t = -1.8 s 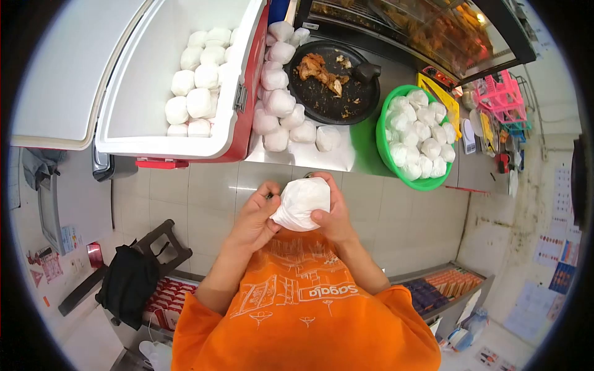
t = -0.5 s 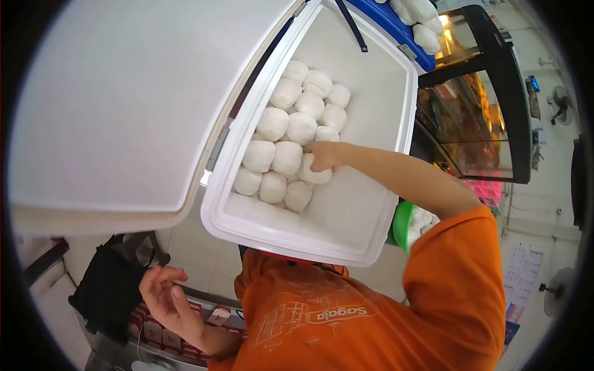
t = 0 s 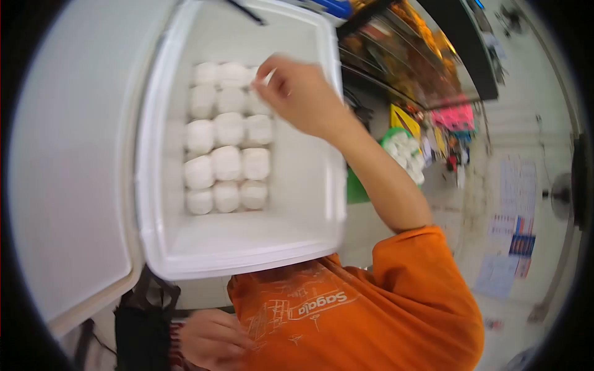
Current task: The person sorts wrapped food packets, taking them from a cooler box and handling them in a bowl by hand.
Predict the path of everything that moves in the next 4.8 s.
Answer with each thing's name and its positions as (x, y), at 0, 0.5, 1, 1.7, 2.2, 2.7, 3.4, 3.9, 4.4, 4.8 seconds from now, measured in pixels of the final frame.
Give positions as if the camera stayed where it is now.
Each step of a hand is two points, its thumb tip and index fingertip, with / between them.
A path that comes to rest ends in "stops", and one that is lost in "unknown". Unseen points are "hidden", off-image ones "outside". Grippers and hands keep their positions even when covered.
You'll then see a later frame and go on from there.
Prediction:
white wrapped food packet: hidden hidden (406, 177) (431, 162) (199, 202) stops
white wrapped food packet: hidden hidden (389, 158) (413, 246) (250, 335) (217, 221) (230, 202) (233, 195) stops
left hand: (241, 356)/(236, 340) (403, 213)/(401, 206) (396, 168)/(386, 153) (421, 258)/(411, 229) (270, 368)/(224, 312) (238, 239)/(152, 209) (174, 301)/(158, 290) (379, 302)/(388, 285) (391, 184)/(393, 172) (402, 182)/(396, 173)
right hand: (271, 93)/(277, 92) (416, 190)/(423, 193) (410, 173)/(414, 179) (447, 175)/(436, 146) (194, 202)/(191, 190) (216, 247)/(173, 209) (222, 199)/(219, 185) (437, 109)/(428, 93) (388, 187)/(394, 185) (404, 184)/(403, 181)

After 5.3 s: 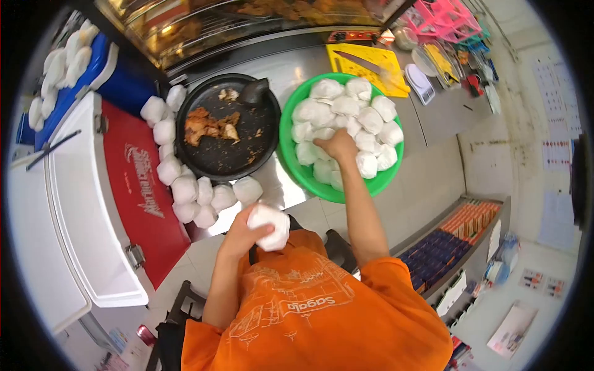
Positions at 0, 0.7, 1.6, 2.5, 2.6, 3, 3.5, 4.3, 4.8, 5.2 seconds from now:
white wrapped food packet: (269, 227) (130, 340) (97, 328) (105, 156) (95, 164) stops
white wrapped food packet: (326, 139) (128, 236) (152, 242) stops
white wrapped food packet: hidden hidden hidden hidden hidden (300, 119) (309, 128) (161, 326) (93, 317) (88, 313)
white wrapped food packet: hidden hidden hidden hidden hidden hidden hidden (304, 101) (94, 157) (98, 155)
left hand: (273, 227)/(270, 210) (135, 354)/(122, 332) (101, 337)/(90, 311) (97, 316)/(94, 305) (94, 318)/(90, 308) (193, 339)/(202, 323) (303, 135)/(298, 130) (170, 348)/(155, 310) (99, 329)/(91, 305) (91, 322)/(86, 302)
right hand: (316, 142)/(346, 133) (104, 268)/(101, 244) (121, 252)/(123, 247) (112, 151)/(114, 145) (100, 159)/(101, 153) (292, 116)/(310, 108) (317, 136)/(314, 129) (304, 101)/(298, 84) (87, 156)/(92, 145) (95, 163)/(99, 145)

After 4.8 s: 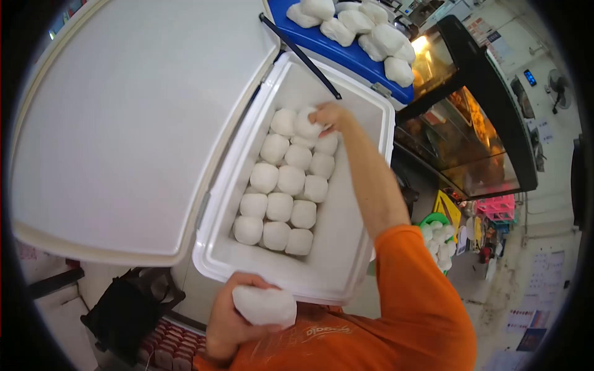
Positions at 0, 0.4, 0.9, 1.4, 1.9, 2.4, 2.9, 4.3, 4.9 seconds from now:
white wrapped food packet: (265, 306) (220, 290) (248, 211) (337, 140) hidden hidden hidden (333, 141) (333, 141)
white wrapped food packet: hidden hidden hidden hidden hidden (417, 276) (429, 275) (218, 293) (267, 216)
left hand: (286, 330)/(265, 285) (236, 312)/(215, 266) (247, 220)/(220, 186) (234, 256)/(211, 202) (329, 318)/(338, 292) (422, 305)/(425, 297) (436, 280)/(433, 271) (221, 308)/(195, 273) (269, 235)/(236, 191)
right hand: (313, 117)/(315, 113) (299, 126)/(314, 119) (269, 129)/(275, 127) (330, 133)/(342, 136) (333, 122)/(336, 121) (416, 283)/(423, 273) (443, 267)/(443, 262) (275, 138)/(288, 131) (270, 213)/(263, 188)

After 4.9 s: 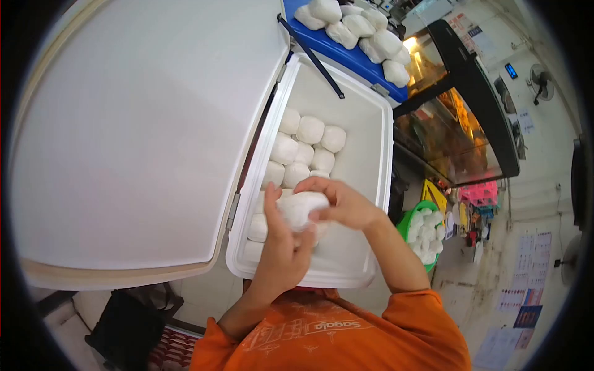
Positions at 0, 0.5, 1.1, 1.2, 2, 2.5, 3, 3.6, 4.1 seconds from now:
white wrapped food packet: (303, 211) (307, 151) hidden hidden hidden hidden (307, 151) stops
white wrapped food packet: hidden hidden hidden hidden (411, 248) (412, 252) (416, 295) (286, 320) (284, 189)
white wrapped food packet: hidden hidden hidden hidden (425, 259) (421, 259) (437, 243) (329, 161) (328, 160)
left hand: (311, 227)/(274, 188) (315, 272)/(312, 243) (314, 268)/(313, 246) (315, 266)/(314, 243) (429, 268)/(426, 263) (427, 252)/(421, 247) (431, 303)/(426, 279) (308, 345)/(277, 294) (309, 246)/(268, 201)
right hand: (307, 207)/(296, 184) (313, 149)/(321, 138) (286, 147)/(284, 129) (286, 142)/(284, 130) (411, 258)/(420, 245) (423, 266)/(427, 252) (436, 249)/(438, 236) (333, 161)/(333, 153) (290, 203)/(279, 176)

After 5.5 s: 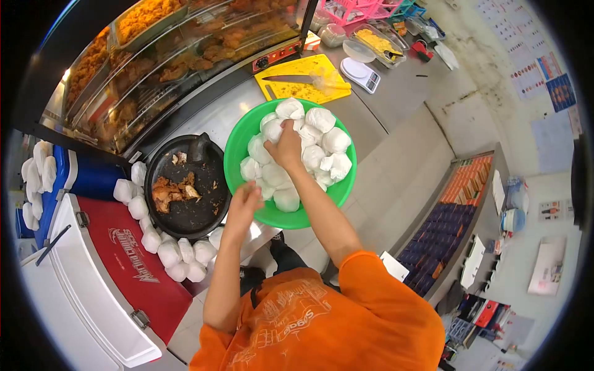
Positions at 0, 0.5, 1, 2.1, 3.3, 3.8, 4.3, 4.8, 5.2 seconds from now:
white wrapped food packet: (275, 131) (253, 186) (237, 217) (173, 352) hidden hidden hidden hidden (122, 268)
white wrapped food packet: (291, 109) (286, 111) (219, 196) (118, 276) stops
white wrapped food packet: hidden hidden hidden hidden hidden (285, 170) (263, 193) (235, 218) (200, 354)
white wrapped food packet: hidden hidden hidden hidden hidden hidden hidden (286, 151) (156, 250)
left hand: (257, 192)/(256, 184) (251, 172)/(252, 168) (198, 231)/(211, 204) outside/(115, 366) outside/(125, 363) (221, 349)/(221, 336) (267, 195)/(260, 187) (234, 226)/(227, 205) (206, 360)/(192, 339)
right hand: (269, 141)/(286, 126) (290, 119)/(286, 98) (236, 218)/(225, 209) (114, 276)/(119, 269) (111, 274)/(112, 271) (271, 169)/(286, 170) (275, 199)/(274, 189) (276, 158)/(292, 140) (146, 270)/(139, 238)

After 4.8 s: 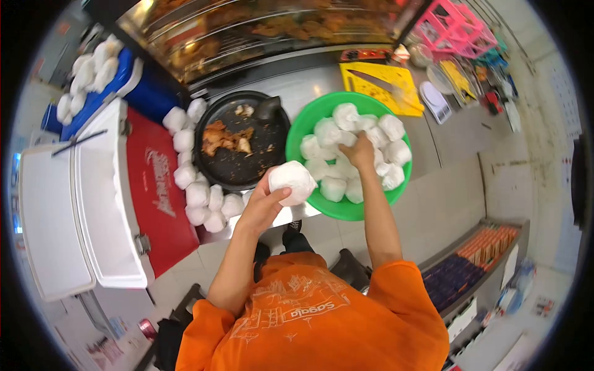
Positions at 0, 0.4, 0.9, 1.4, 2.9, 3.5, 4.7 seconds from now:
white wrapped food packet: (291, 183) (193, 302) (107, 304) (115, 233) hidden hidden (105, 244)
white wrapped food packet: (351, 144) (200, 181) (130, 227) (111, 235) stops
white wrapped food packet: hidden hidden hidden hidden (351, 159) (297, 197) (101, 302)
white wrapped food packet: hidden hidden hidden hidden (402, 168) (383, 148) hidden
left hand: (289, 189)/(288, 168) (199, 310)/(194, 284) (115, 315)/(106, 292) (97, 279)/(84, 261) (352, 165)/(348, 152) (296, 202)/(295, 181) (107, 311)/(95, 286)
right hand: (340, 145)/(361, 136) (184, 196)/(188, 163) (123, 227)/(121, 219) (110, 240)/(119, 226) (354, 168)/(368, 146) (375, 155)/(394, 140) (107, 252)/(109, 245)

